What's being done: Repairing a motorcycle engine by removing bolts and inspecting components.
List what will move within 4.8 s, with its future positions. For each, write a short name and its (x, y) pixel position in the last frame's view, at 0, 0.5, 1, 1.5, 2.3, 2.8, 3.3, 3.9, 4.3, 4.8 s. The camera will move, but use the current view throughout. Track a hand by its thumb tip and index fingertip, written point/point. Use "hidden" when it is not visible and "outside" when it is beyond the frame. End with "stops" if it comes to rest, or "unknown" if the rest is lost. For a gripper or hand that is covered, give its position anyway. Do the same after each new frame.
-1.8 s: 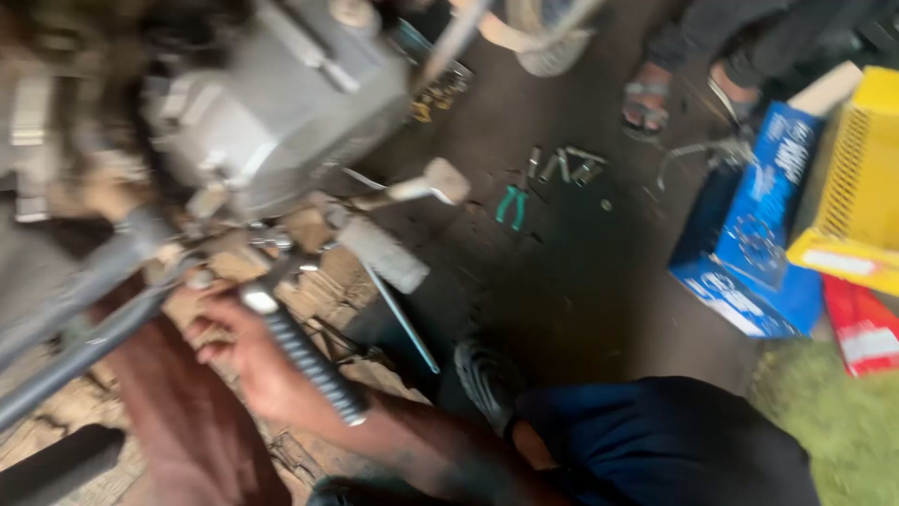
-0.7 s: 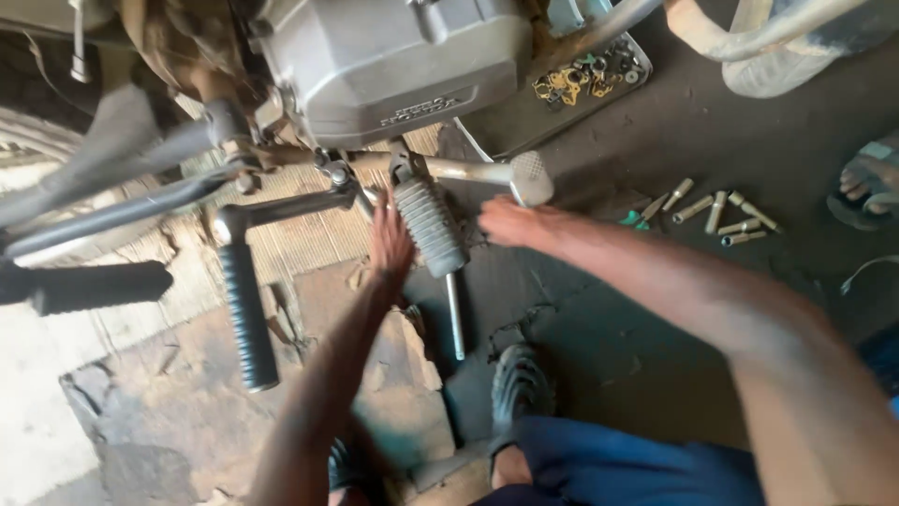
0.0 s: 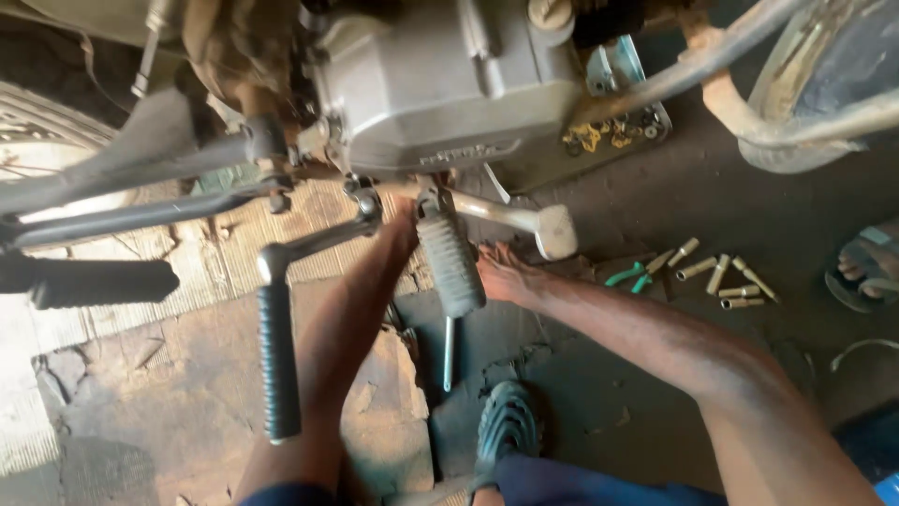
L-shaped steel socket wrench: (449, 330) (417, 301) (421, 293) (464, 291) (453, 304) (453, 293) (456, 291) (454, 291) (449, 295) (447, 301)
long steel socket extension: (756, 278) (756, 278) (756, 278) (756, 278) (756, 278) (727, 317) (695, 340) (643, 417) (737, 445) (670, 378)
slim steel socket: (739, 291) (739, 291) (739, 291) (739, 291) (739, 291) (739, 291) (739, 291) (739, 291) (739, 291) (663, 393)
small steel socket: (742, 302) (742, 302) (742, 302) (742, 302) (742, 302) (742, 302) (742, 302) (742, 302) (718, 434) (671, 346)
left hand: (384, 237)/(372, 216) (455, 302)/(447, 275) (432, 307)/(421, 266) (459, 313)/(468, 277) (449, 367)/(454, 363) (413, 355)/(429, 345) (425, 317)/(443, 290) (427, 313)/(442, 287) (431, 326)/(441, 293) (430, 323)/(440, 294)
right hand: (465, 287)/(459, 267) (432, 281)/(430, 270) (467, 309)/(471, 306) (497, 328)/(495, 326) (531, 379)/(526, 369) (718, 321)/(738, 308) (675, 341)/(684, 329) (596, 385)/(598, 374) (696, 415)/(698, 424) (633, 368)/(647, 365)

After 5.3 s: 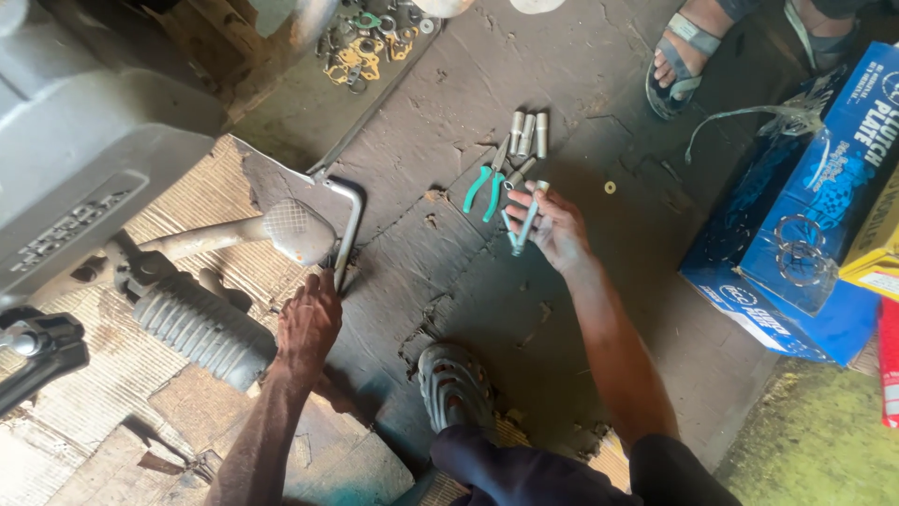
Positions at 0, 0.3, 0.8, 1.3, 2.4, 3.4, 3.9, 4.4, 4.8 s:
L-shaped steel socket wrench: (339, 274) (340, 271) (343, 275) (372, 261) (368, 310) (381, 314) (391, 304) (400, 306) (392, 313)
long steel socket extension: (530, 218) (549, 191) (539, 185) (529, 178) (513, 235) (569, 98) (522, 179) outside outside
deep steel socket: (541, 135) (541, 135) (527, 113) (555, 106) (555, 106) (556, 127) (499, 187) outside outside
deep steel socket: (527, 135) (527, 135) (518, 133) hidden (434, 249) stops
left hand: (328, 287)/(325, 275) (327, 289)/(323, 279) (333, 304)/(324, 292) (359, 288)/(355, 284) (393, 304)/(392, 318) (410, 302)/(415, 311) (411, 307)/(418, 293) (415, 317)/(421, 308) (405, 325)/(415, 319)
right hand: (540, 190)/(529, 183) (532, 186)/(538, 185) (516, 121)/(535, 107) (505, 148)/(515, 152) (499, 239)/(505, 221) (551, 102)/(573, 95) (504, 163)/(503, 159) outside outside

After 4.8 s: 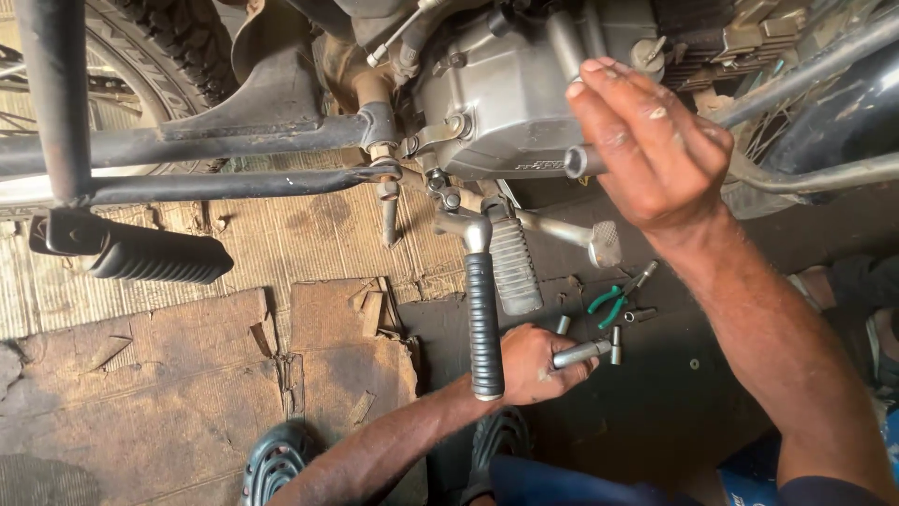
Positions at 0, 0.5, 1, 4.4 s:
L-shaped steel socket wrench: (573, 356) (566, 352) (569, 384) (765, 90)
long steel socket extension: (582, 162) (574, 177) (682, 297) (656, 412)
deep steel socket: (566, 46) (551, 45) (572, 88) (539, 84)
left hand: (586, 370)/(582, 371) (580, 363)/(576, 366) (594, 399)/(594, 388) (522, 124)/(577, 144)
right hand: (594, 95)/(581, 81) (565, 123)/(560, 79) (644, 275)/(644, 262) outside

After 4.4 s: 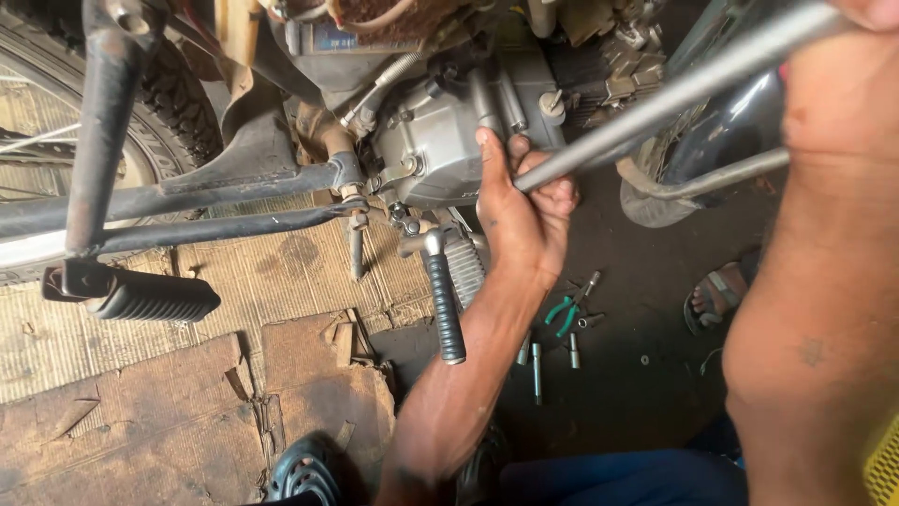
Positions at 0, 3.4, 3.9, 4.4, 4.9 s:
L-shaped steel socket wrench: (674, 98) (708, 117) (739, 107) (724, 88) (736, 91)
kick-start lever with black ribbed grip: (444, 305) (471, 316) (524, 254) (561, 212) (558, 223)
deep steel socket: (485, 103) (520, 77) stops
left hand: (472, 137)/(522, 152) (475, 297)/(480, 212) (607, 190)/(607, 142) (528, 173)/(518, 163) (549, 180)/(537, 163)

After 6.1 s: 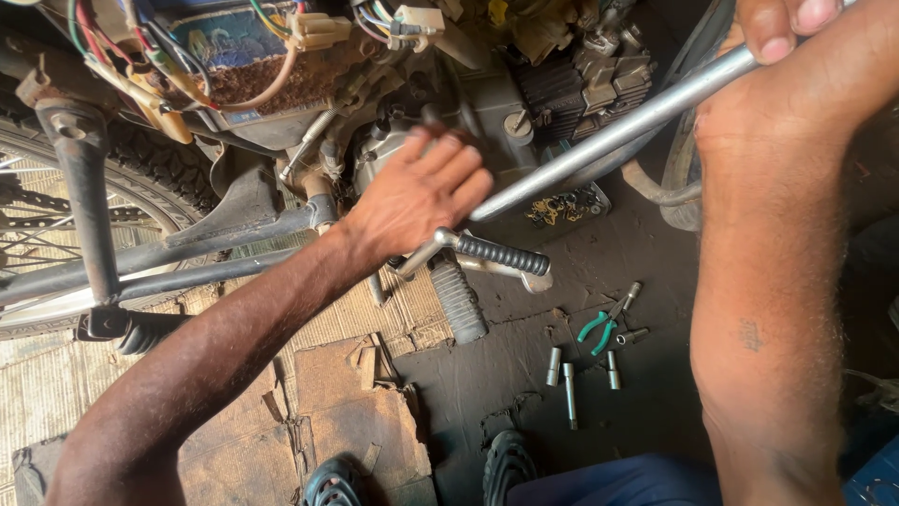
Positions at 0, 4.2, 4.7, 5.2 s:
left hand: (486, 207)/(461, 189) (464, 180)/(487, 148) (470, 178)/(491, 149) (461, 174)/(477, 138)

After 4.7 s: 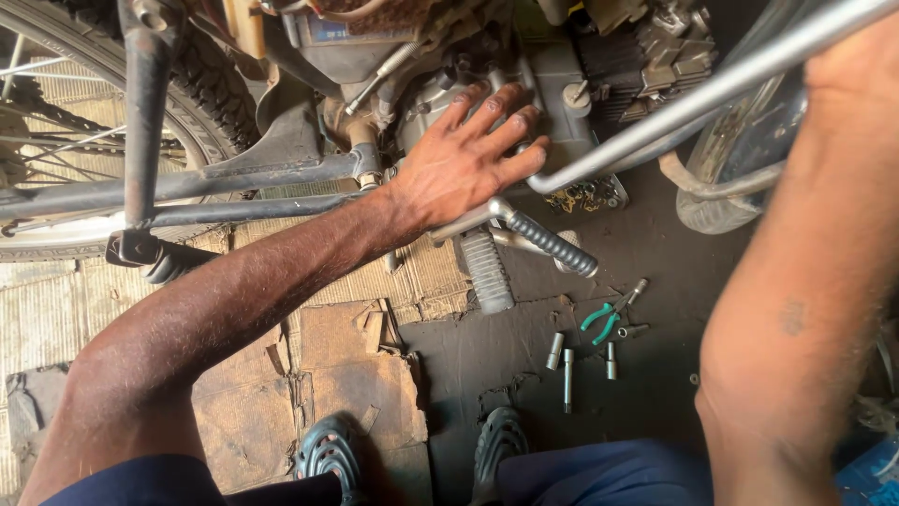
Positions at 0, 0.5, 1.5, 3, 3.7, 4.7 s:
L-shaped steel socket wrench: hidden (703, 114) (610, 277) (605, 326) (575, 337) (611, 329)
kick-start lever with black ribbed grip: (549, 243) (544, 243) (577, 242) (606, 288) (567, 256) (578, 260)
deep steel socket: hidden hidden hidden (535, 111) hidden (519, 97)
left hand: (509, 169)/(538, 141) (502, 163)/(524, 127) (537, 159)/(538, 70) (565, 224)/(573, 203) (578, 219)/(554, 188) (576, 197)/(558, 174)

